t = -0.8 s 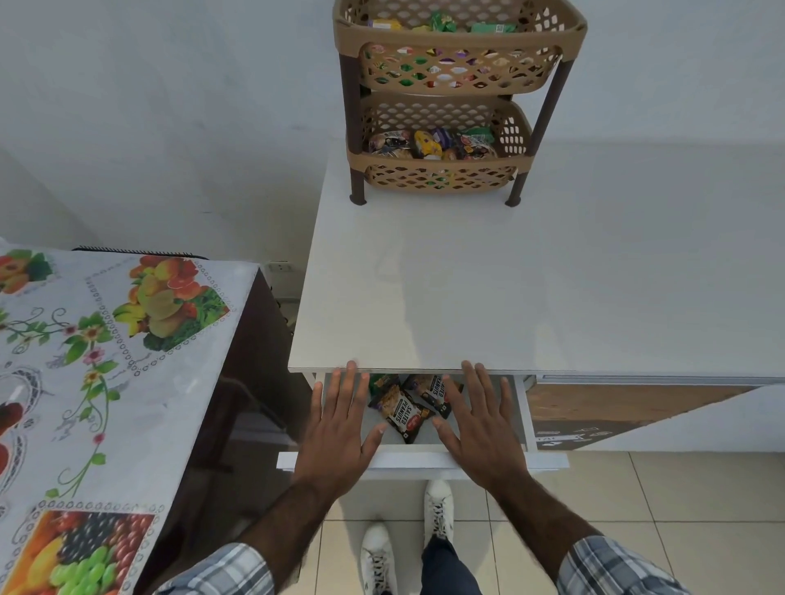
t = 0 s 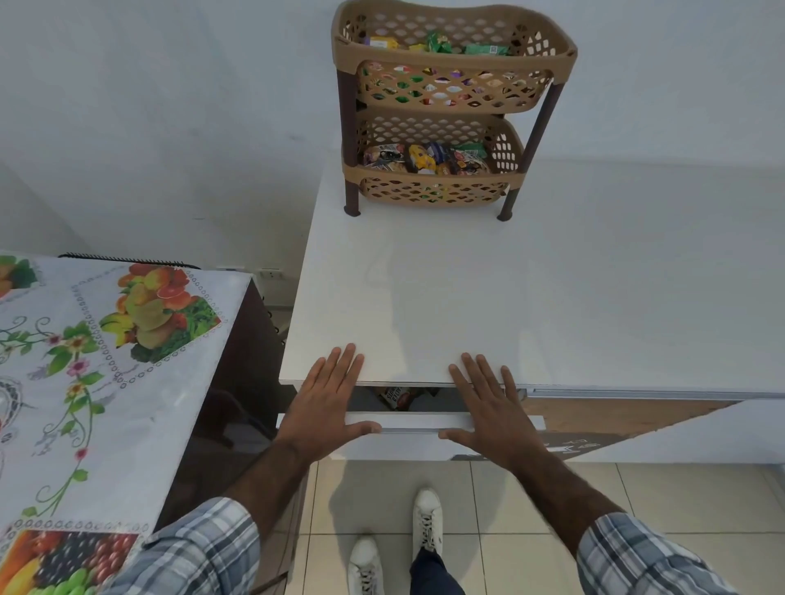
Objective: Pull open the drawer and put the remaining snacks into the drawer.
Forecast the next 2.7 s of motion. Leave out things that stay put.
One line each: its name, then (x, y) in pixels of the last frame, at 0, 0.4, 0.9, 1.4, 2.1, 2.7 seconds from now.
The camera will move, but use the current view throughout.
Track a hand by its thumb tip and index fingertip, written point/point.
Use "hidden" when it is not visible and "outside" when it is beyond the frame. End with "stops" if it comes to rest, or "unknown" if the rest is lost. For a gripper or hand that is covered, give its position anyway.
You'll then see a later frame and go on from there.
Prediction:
white drawer: (411, 424) (409, 420) (409, 414) (409, 410) (403, 402) (404, 401)
left hand: (380, 423)/(357, 356) (379, 426)/(355, 345) (381, 420)/(358, 339) (382, 415)/(357, 338) (378, 399)/(357, 341) (372, 385)/(353, 335)
right hand: (441, 430)/(456, 367) (434, 424)/(451, 364) (436, 421)/(448, 358) (435, 415)/(448, 357) (446, 398)/(450, 356) (452, 390)/(452, 350)

